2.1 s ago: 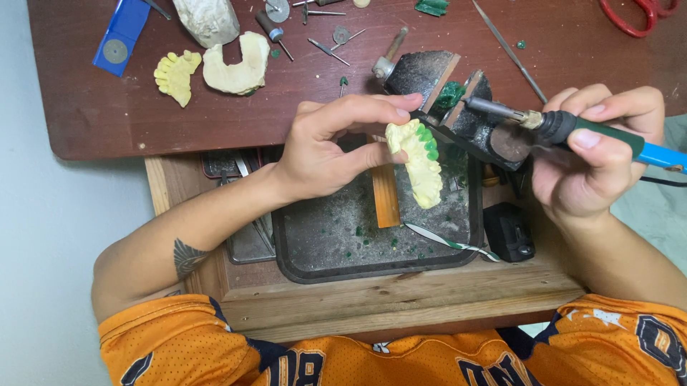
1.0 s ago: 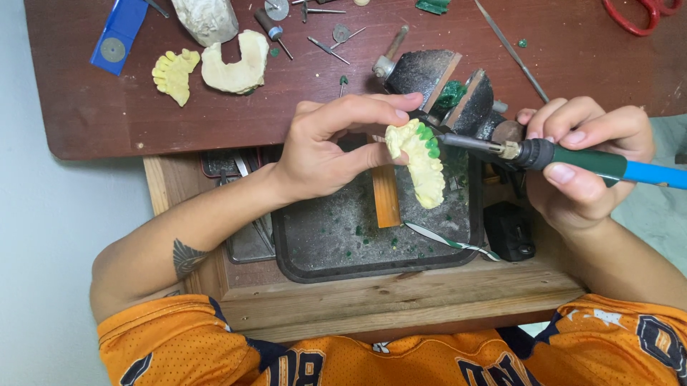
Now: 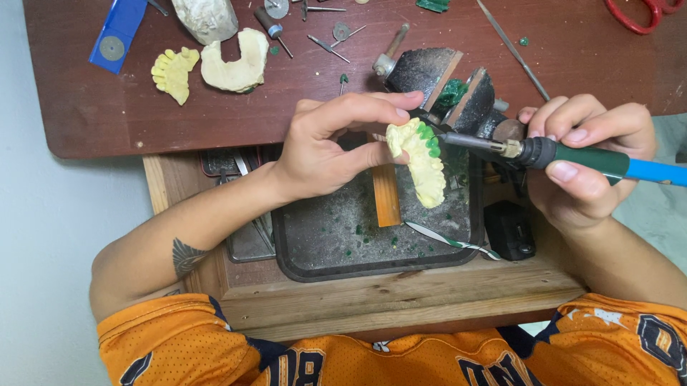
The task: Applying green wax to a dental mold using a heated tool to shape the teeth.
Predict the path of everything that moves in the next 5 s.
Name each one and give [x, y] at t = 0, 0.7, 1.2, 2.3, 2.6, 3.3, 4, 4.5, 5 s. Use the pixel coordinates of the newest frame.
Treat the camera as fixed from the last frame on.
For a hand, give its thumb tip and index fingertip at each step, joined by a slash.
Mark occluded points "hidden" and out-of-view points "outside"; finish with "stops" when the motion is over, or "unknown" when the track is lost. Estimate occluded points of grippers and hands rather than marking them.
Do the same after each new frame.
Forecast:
soldering iron with green and blue handle: [566, 157] [585, 146] [588, 131] [588, 134] [571, 150] [570, 149] [570, 149] [575, 147] [599, 130]
left hand: [400, 157]/[402, 121] [399, 156]/[403, 122] [402, 159]/[401, 126] [402, 159]/[400, 122] [401, 156]/[399, 123] [401, 157]/[399, 124] [400, 158]/[398, 124] [398, 157]/[398, 123] [398, 153]/[406, 107]
right hand: [553, 165]/[584, 137] [578, 155]/[606, 127] [586, 138]/[608, 114] [585, 140]/[607, 117] [564, 157]/[591, 134] [562, 157]/[590, 133] [563, 156]/[591, 132] [570, 156]/[595, 129] [657, 151]/[619, 113]

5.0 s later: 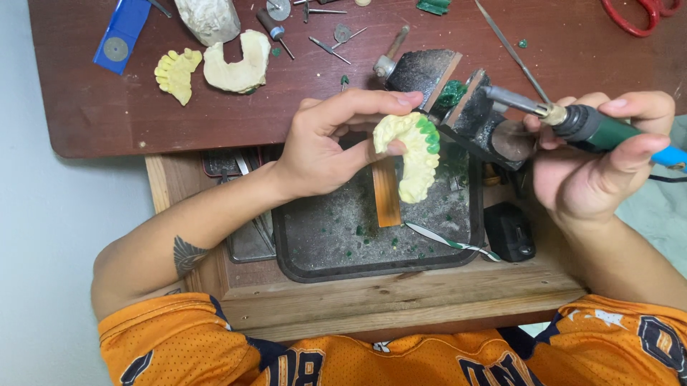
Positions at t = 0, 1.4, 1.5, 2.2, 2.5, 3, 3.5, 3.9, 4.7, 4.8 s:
soldering iron with green and blue handle: [597, 130] [590, 130] [590, 130] [589, 129] [589, 129] [591, 130] [563, 157] stops
right hand: [654, 150]/[617, 113] [586, 136]/[607, 111] [586, 137]/[608, 115] [587, 135]/[606, 110] [586, 136]/[605, 111] [590, 136]/[609, 112] [548, 169]/[582, 141] [544, 171]/[576, 142] stops

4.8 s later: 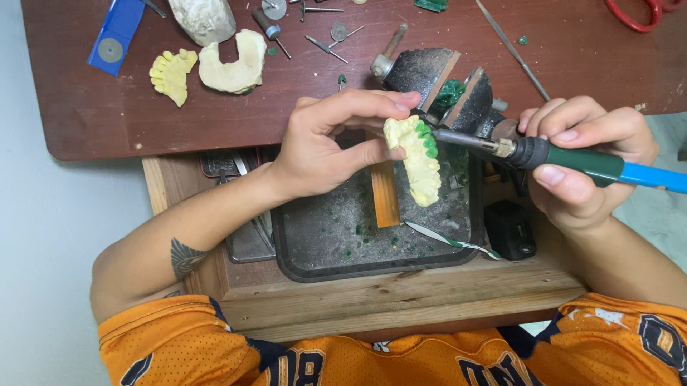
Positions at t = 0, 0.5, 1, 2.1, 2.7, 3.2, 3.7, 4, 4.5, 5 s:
soldering iron with green and blue handle: [559, 158] [559, 157] [561, 156] [565, 157] [598, 133] [589, 130] stops
right hand: [541, 171]/[574, 141] [540, 169]/[575, 141] [542, 167]/[576, 140] [550, 169]/[584, 141] [599, 135]/[617, 113] [590, 137]/[608, 116] stops

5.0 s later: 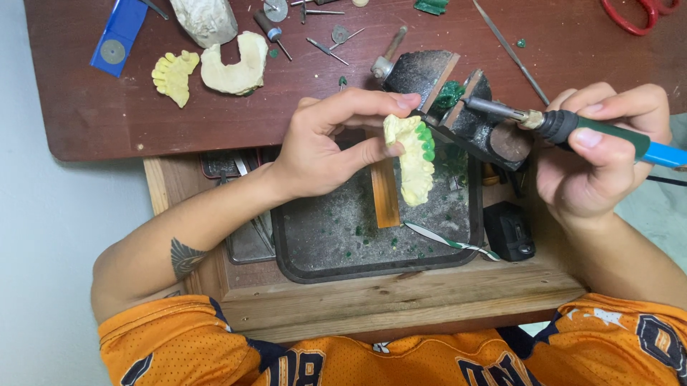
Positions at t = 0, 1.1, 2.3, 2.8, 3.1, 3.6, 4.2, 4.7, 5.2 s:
soldering iron with green and blue handle: [586, 130] [559, 158] [558, 158] [558, 157] [560, 157] [559, 156] [561, 154] [563, 153] [588, 130]
right hand: [583, 137]/[605, 114] [541, 172]/[579, 144] [540, 171]/[577, 143] [541, 170]/[576, 143] [543, 170]/[578, 143] [540, 168]/[576, 141] [544, 166]/[581, 138] [547, 165]/[582, 138] [588, 133]/[609, 112]

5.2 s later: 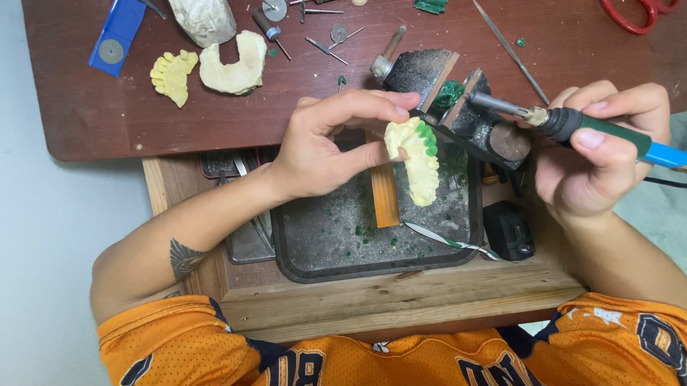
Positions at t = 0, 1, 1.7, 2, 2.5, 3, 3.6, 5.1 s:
soldering iron with green and blue handle: [587, 129] [590, 125] [589, 125] [588, 125] [589, 141] [562, 156] stops
right hand: [588, 132]/[608, 111] [591, 129]/[612, 106] [591, 130]/[611, 107] [591, 130]/[611, 107] [585, 147]/[607, 123] [547, 167]/[581, 141] stops

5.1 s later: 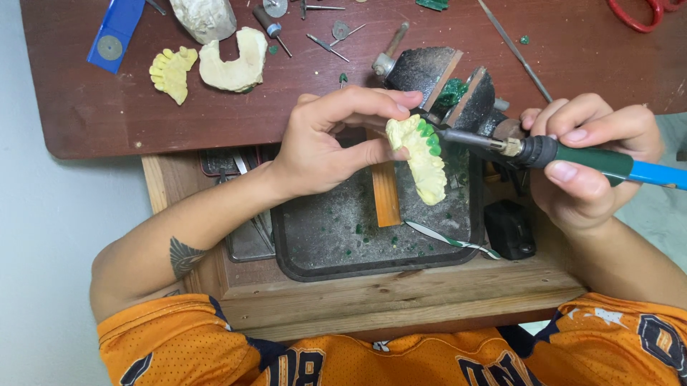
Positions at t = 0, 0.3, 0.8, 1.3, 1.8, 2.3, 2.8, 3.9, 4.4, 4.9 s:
soldering iron with green and blue handle: [568, 155] [569, 154] [568, 152] [568, 153] [594, 131] [589, 127] [589, 128] [565, 155] stops
right hand: [551, 165]/[585, 140] [554, 163]/[587, 138] [553, 162]/[589, 136] [553, 161]/[588, 135] [593, 136]/[614, 116] [593, 129]/[610, 110] [591, 134]/[611, 111] [549, 167]/[585, 139] stops

